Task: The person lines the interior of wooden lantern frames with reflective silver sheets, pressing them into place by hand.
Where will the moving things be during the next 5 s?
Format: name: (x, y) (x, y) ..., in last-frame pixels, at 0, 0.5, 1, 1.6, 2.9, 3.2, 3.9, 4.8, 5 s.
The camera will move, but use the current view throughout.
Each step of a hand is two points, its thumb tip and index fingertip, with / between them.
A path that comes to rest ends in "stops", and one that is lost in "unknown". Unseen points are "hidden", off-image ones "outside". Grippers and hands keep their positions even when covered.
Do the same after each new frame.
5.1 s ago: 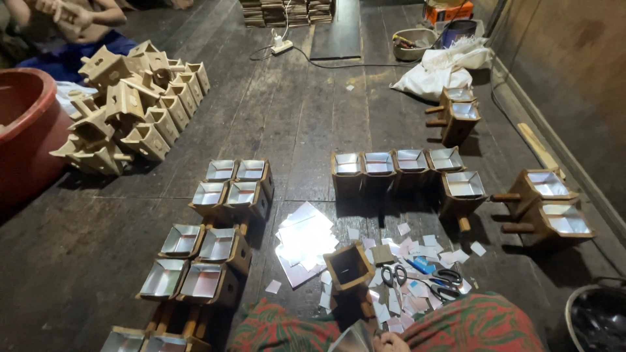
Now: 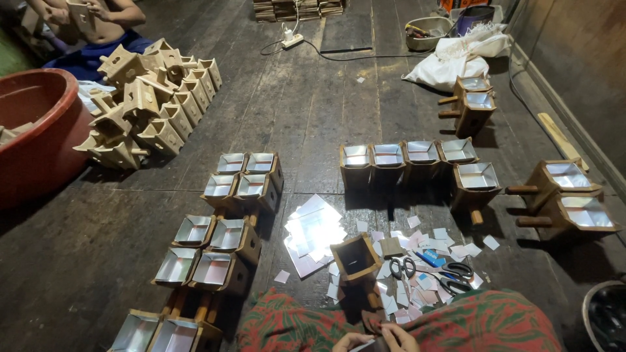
folded silver sheet liner: hidden hidden outside outside outside outside (362, 340) stops
right hand: (383, 328)/(378, 331) (382, 331)/(382, 331) (384, 337)/(386, 337) (385, 335)/(390, 340) (393, 333)/(399, 340) (389, 322)/(390, 326) (377, 301)/(379, 305) (375, 310)/(382, 314) (377, 311)/(386, 313)

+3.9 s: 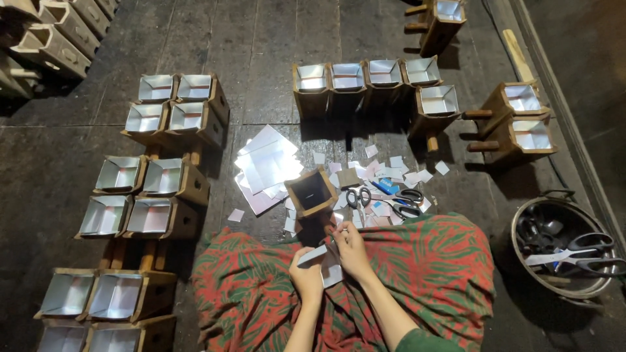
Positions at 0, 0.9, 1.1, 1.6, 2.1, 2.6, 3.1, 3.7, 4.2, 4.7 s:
folded silver sheet liner: (321, 265) (320, 266) (320, 266) (323, 267) (322, 279) (322, 277) (318, 250) (305, 249) stops
left hand: (320, 257)/(315, 251) (324, 255)/(315, 254) (324, 256)/(317, 255) (323, 256)/(317, 253) (326, 267)/(321, 258) (323, 266)/(318, 256) (290, 255)/(304, 239) (314, 262)/(312, 247) (325, 261)/(320, 247) (322, 261)/(319, 251)
right hand: (335, 230)/(337, 233) (333, 238)/(340, 240) (335, 238)/(343, 239) (344, 235)/(358, 245) (329, 254)/(330, 245) (340, 256)/(329, 254) (343, 245)/(341, 241) (354, 234)/(360, 235) (339, 254)/(334, 237) (335, 243)/(331, 241)

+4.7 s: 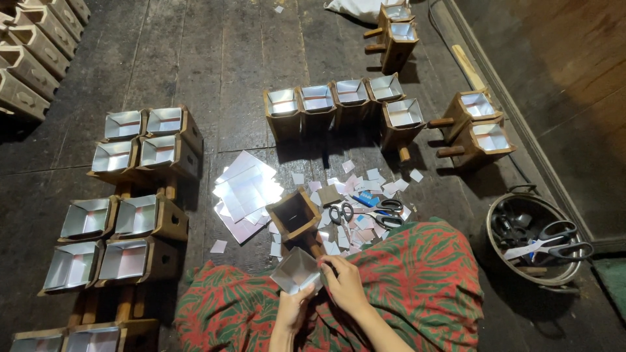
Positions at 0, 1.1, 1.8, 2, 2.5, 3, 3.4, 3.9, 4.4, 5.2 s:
folded silver sheet liner: (296, 272) (299, 277) (303, 272) (301, 272) (303, 271) (301, 273) (307, 271) (314, 286) (310, 286) (307, 288)
left hand: (313, 284)/(309, 274) (310, 277)/(307, 275) (316, 272)/(310, 273) (313, 271)/(307, 274) (321, 270)/(307, 272) (318, 268)/(309, 270) (324, 274)/(306, 275) (322, 301)/(315, 280) (306, 294)/(314, 283) (298, 296)/(322, 277)
right hand: (324, 264)/(319, 262) (324, 262)/(320, 264) (328, 261)/(335, 263) (324, 261)/(329, 259) (326, 259)/(334, 260) (320, 261)/(328, 259) (330, 260)/(338, 263) (339, 258)/(348, 254) (332, 260)/(333, 261) (355, 248)/(350, 246)

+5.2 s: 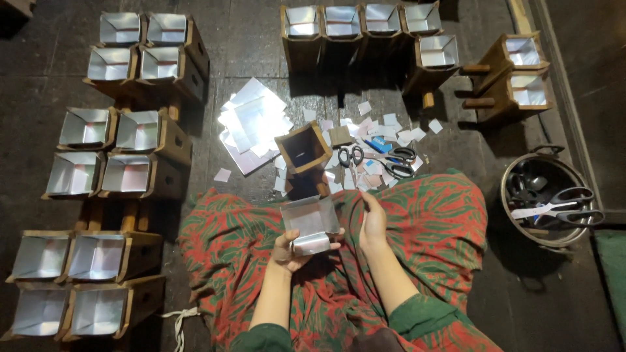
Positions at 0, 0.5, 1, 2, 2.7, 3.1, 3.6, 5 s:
left hand: (301, 230)/(327, 215) (307, 236)/(315, 219) (323, 252)/(319, 214) (309, 224)/(297, 237) (308, 228)/(295, 232) (305, 227)/(295, 229) (306, 227)/(296, 229) (310, 227)/(300, 222)
right hand: (362, 192)/(357, 190) (358, 195)/(356, 195) (341, 206)/(340, 200) (339, 207)/(326, 212) (329, 212)/(323, 220) (322, 216)/(321, 221) (353, 196)/(345, 199) (335, 215)/(342, 203)

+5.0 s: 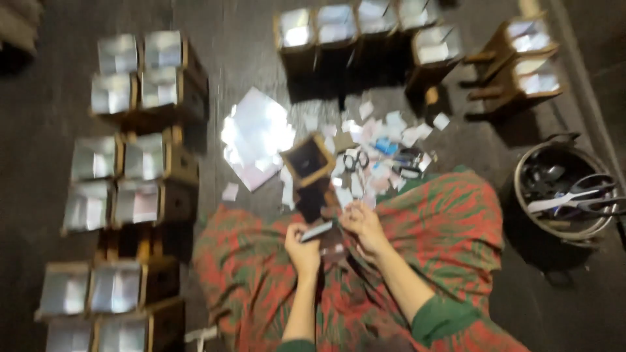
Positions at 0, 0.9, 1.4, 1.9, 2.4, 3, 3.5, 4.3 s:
folded silver sheet liner: (319, 235) (321, 213) (314, 218) (318, 221) (316, 226) (315, 223) (318, 220) (325, 234)
left hand: (317, 233)/(306, 229) (316, 231)/(318, 211) (322, 232)/(318, 226) (328, 226)/(318, 219) (325, 223)/(312, 222) (325, 220)/(309, 219) (322, 218)/(300, 222) (329, 236)/(326, 226)
right hand: (340, 220)/(347, 207) (345, 207)/(350, 205) (338, 214)/(340, 217) (348, 207)/(353, 209) (342, 211)/(352, 215) (342, 212)/(356, 212) (345, 214)/(359, 221) (345, 212)/(344, 207)

